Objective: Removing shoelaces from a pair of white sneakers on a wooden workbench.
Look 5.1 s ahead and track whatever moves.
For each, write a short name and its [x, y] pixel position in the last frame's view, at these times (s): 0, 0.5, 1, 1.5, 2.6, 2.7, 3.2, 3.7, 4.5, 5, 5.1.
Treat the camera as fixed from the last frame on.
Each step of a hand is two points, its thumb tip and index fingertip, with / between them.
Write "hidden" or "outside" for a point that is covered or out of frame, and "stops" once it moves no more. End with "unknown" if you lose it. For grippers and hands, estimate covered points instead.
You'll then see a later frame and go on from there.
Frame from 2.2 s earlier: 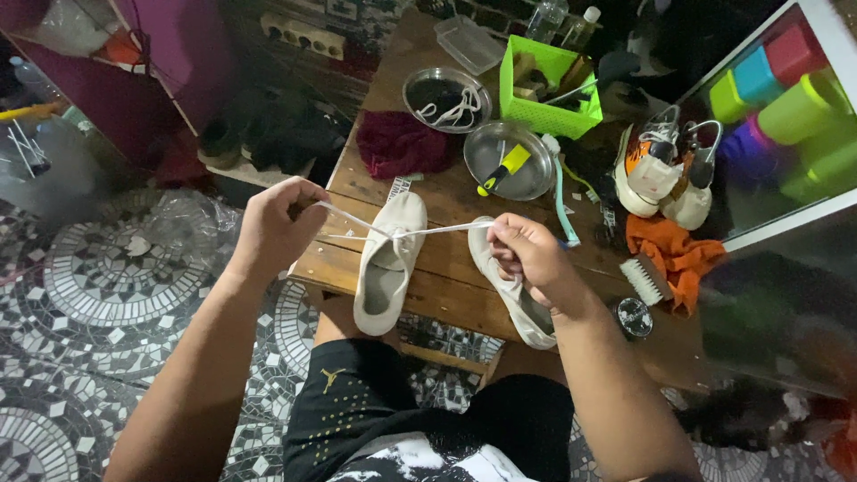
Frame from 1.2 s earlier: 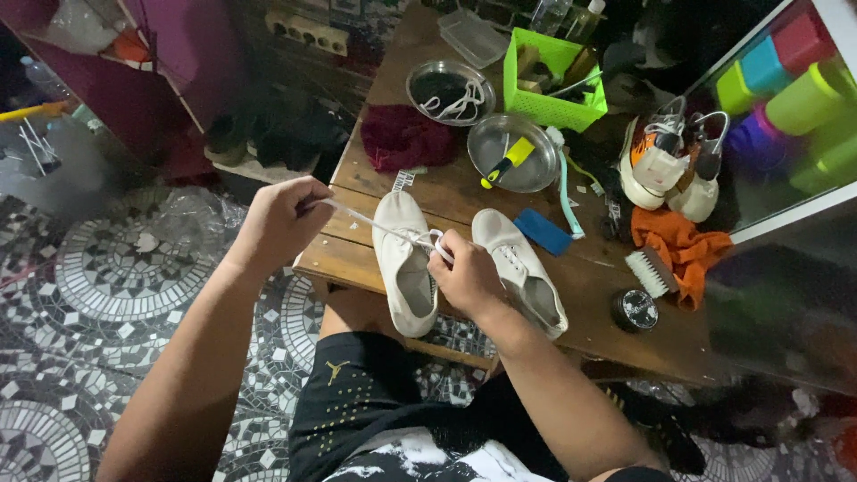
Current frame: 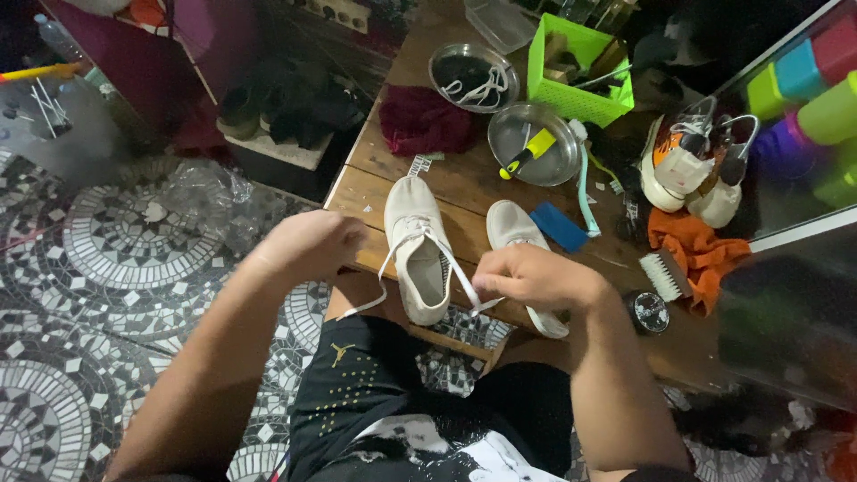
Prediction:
white canvas sneaker: [418, 249] [420, 253] [426, 255] [450, 286] [457, 283] [459, 281] [459, 284] [470, 285] [459, 265] stops
white shoelace: [419, 234] [419, 234] [428, 231] [449, 251] [454, 247] [454, 246] [452, 253] [455, 258] [457, 237] stops
left hand: [358, 241]/[345, 247] [405, 238]/[403, 231] [419, 238]/[415, 231] [435, 247]/[431, 250] [441, 257]/[441, 249] [437, 256]/[437, 250] [440, 248]/[437, 243] [432, 232]/[428, 224] [425, 189]/[423, 191] [409, 172]/[414, 181] [407, 174]/[409, 185]
right hand: [477, 280]/[473, 298] [431, 233]/[427, 226] [436, 237]/[437, 237] [459, 250]/[464, 259] [463, 260]/[465, 261] [462, 257]/[461, 259] [466, 252]/[464, 259] [462, 260]/[472, 267] [476, 248]/[503, 269] [493, 233]/[510, 250] [498, 225]/[505, 237]

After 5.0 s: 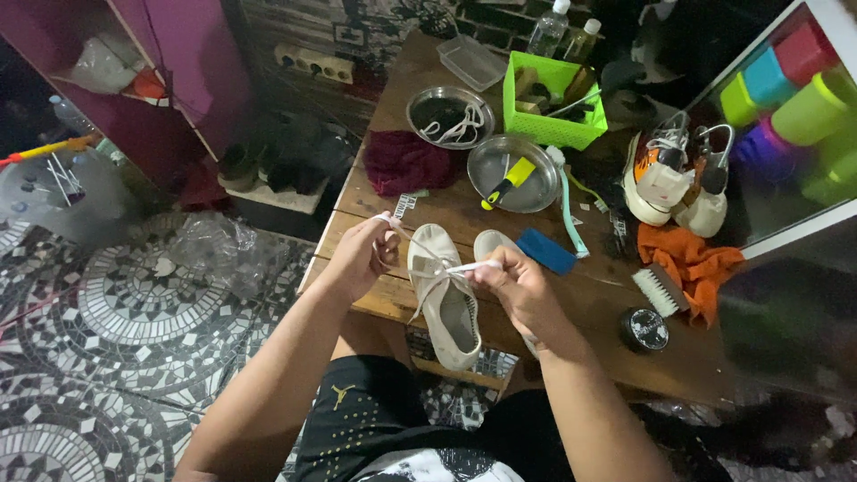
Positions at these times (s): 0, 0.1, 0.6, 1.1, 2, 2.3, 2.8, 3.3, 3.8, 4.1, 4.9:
white canvas sneaker: [445, 296] [443, 298] [448, 295] [451, 269] [405, 299] [387, 307] [390, 302] [390, 305] [471, 400] [499, 438] [564, 474]
white shoelace: [441, 269] [440, 268] [445, 269] [448, 243] [411, 279] [407, 282] [396, 280] [411, 303] [469, 405] [478, 458] hidden
left hand: [392, 214]/[398, 222] [390, 216]/[393, 226] [399, 253]/[404, 248] [362, 217]/[366, 233] [370, 177]/[378, 194] [385, 214]/[382, 239] [368, 247]/[367, 256] [400, 274]/[390, 275] [472, 382]/[462, 383] [494, 435]/[498, 429] outside/[500, 474]
right hand: [474, 267]/[492, 282] [479, 259]/[488, 269] [498, 238]/[503, 255] [504, 243]/[533, 254] [456, 311]/[462, 347] [475, 324]/[491, 344] [431, 338]/[419, 341] [426, 340]/[413, 338] [508, 409]/[490, 337] outside/[490, 362] [550, 473]/[549, 427]

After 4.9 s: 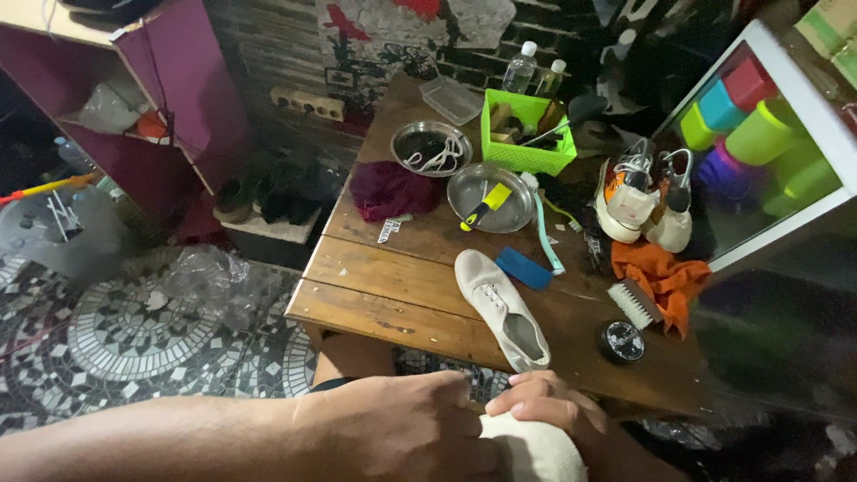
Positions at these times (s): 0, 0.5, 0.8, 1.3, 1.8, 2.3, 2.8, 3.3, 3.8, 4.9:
white canvas sneaker: [525, 453] [508, 437] [483, 374] [485, 369] [486, 364] [493, 379] [504, 402] [549, 382] [502, 385] [491, 394]
white shoelace: hidden hidden [493, 354] [473, 361] [452, 361] [445, 363] [444, 398] [448, 345] [475, 361] [476, 382]
left hand: [479, 468]/[470, 461] [461, 438]/[429, 428] [455, 310]/[453, 320] [467, 351]/[467, 344] [455, 350]/[446, 359] [437, 370]/[418, 368] [392, 428]/[393, 423] [356, 316]/[351, 322] [487, 402]/[498, 376] [486, 360]/[485, 363]
right hand: [515, 456]/[515, 415] [503, 392]/[517, 364] [569, 367]/[526, 274] [545, 378]/[518, 272] [503, 394]/[506, 292] [520, 406]/[524, 300] [541, 426]/[526, 313] [585, 383]/[594, 300] [531, 379]/[529, 300] [532, 361]/[505, 301]

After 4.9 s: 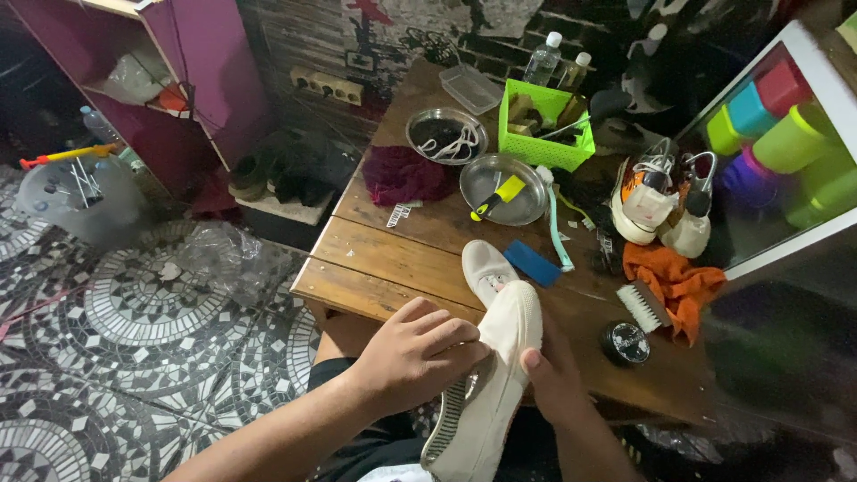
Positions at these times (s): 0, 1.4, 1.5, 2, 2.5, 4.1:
white canvas sneaker: [487, 382] [503, 393] [510, 392] [508, 385] [520, 384] [492, 387]
white shoelace: [473, 368] [462, 396] [448, 411] [426, 416] [406, 392] [450, 385]
left hand: [484, 348]/[483, 350] [432, 426]/[426, 433] [382, 446]/[383, 439] [313, 438]/[332, 468] [309, 410]/[353, 399] [471, 359]/[463, 364]
right hand: [531, 352]/[508, 291] [552, 387]/[481, 319] [558, 391]/[485, 317] [558, 386]/[488, 324] [567, 389]/[500, 314] [519, 375]/[476, 357]

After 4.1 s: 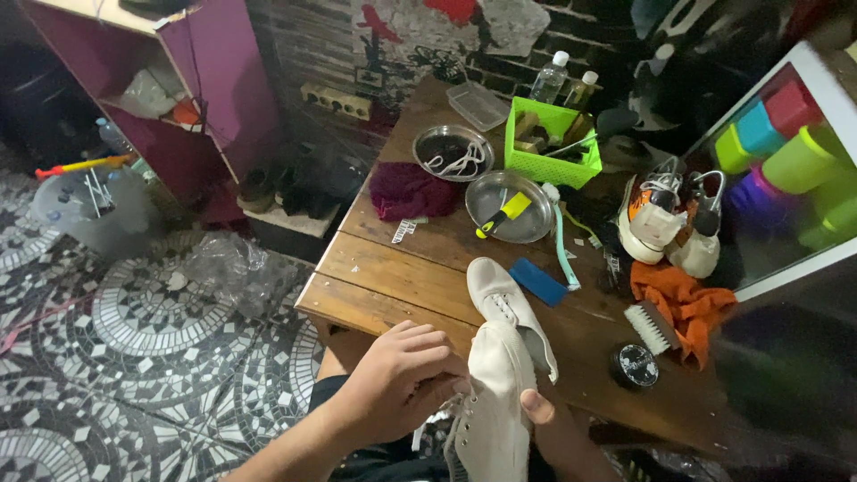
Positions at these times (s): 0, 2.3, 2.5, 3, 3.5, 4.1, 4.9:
white canvas sneaker: [493, 404] [504, 401] [503, 408] [511, 409] [507, 398] [502, 385] [509, 370]
white shoelace: [449, 404] [479, 405] [488, 412] [499, 423] [461, 381] [470, 377] [502, 381]
left hand: [469, 378]/[462, 382] [472, 395]/[484, 396] [485, 408]/[497, 393] [491, 432]/[495, 414] [439, 363]/[431, 367] [473, 400]/[481, 369] [497, 395]/[497, 388]
right hand: [520, 394]/[477, 373] [534, 386]/[530, 371] [535, 404]/[495, 359] [549, 400]/[538, 399] [571, 350]/[486, 301] [563, 337]/[494, 290] [560, 335]/[529, 331]

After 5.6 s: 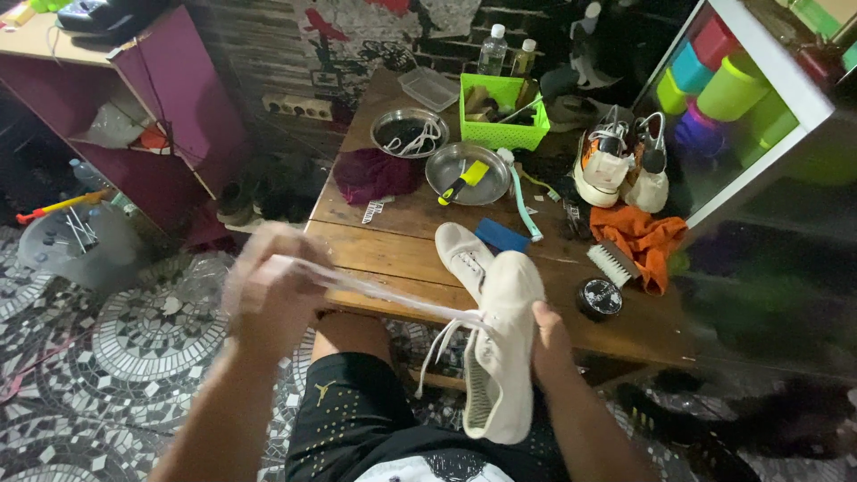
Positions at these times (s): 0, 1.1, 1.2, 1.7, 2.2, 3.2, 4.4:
white canvas sneaker: [502, 348] [464, 383] [459, 381] [511, 376] [368, 232] [370, 252] [370, 252]
white shoelace: [415, 305] [427, 388] [428, 388] [248, 326] [304, 341] [411, 370] [422, 299]
left hand: [339, 282]/[338, 275] [425, 384]/[419, 362] [427, 381]/[404, 400] [231, 325]/[219, 353] [296, 341]/[282, 359] [264, 355]/[258, 368] [414, 299]/[445, 278]
right hand: [549, 308]/[530, 311] [472, 353]/[452, 305] [467, 356]/[446, 305] [545, 349]/[534, 330] [393, 264]/[416, 212] [460, 341]/[459, 357] [425, 278]/[420, 287]

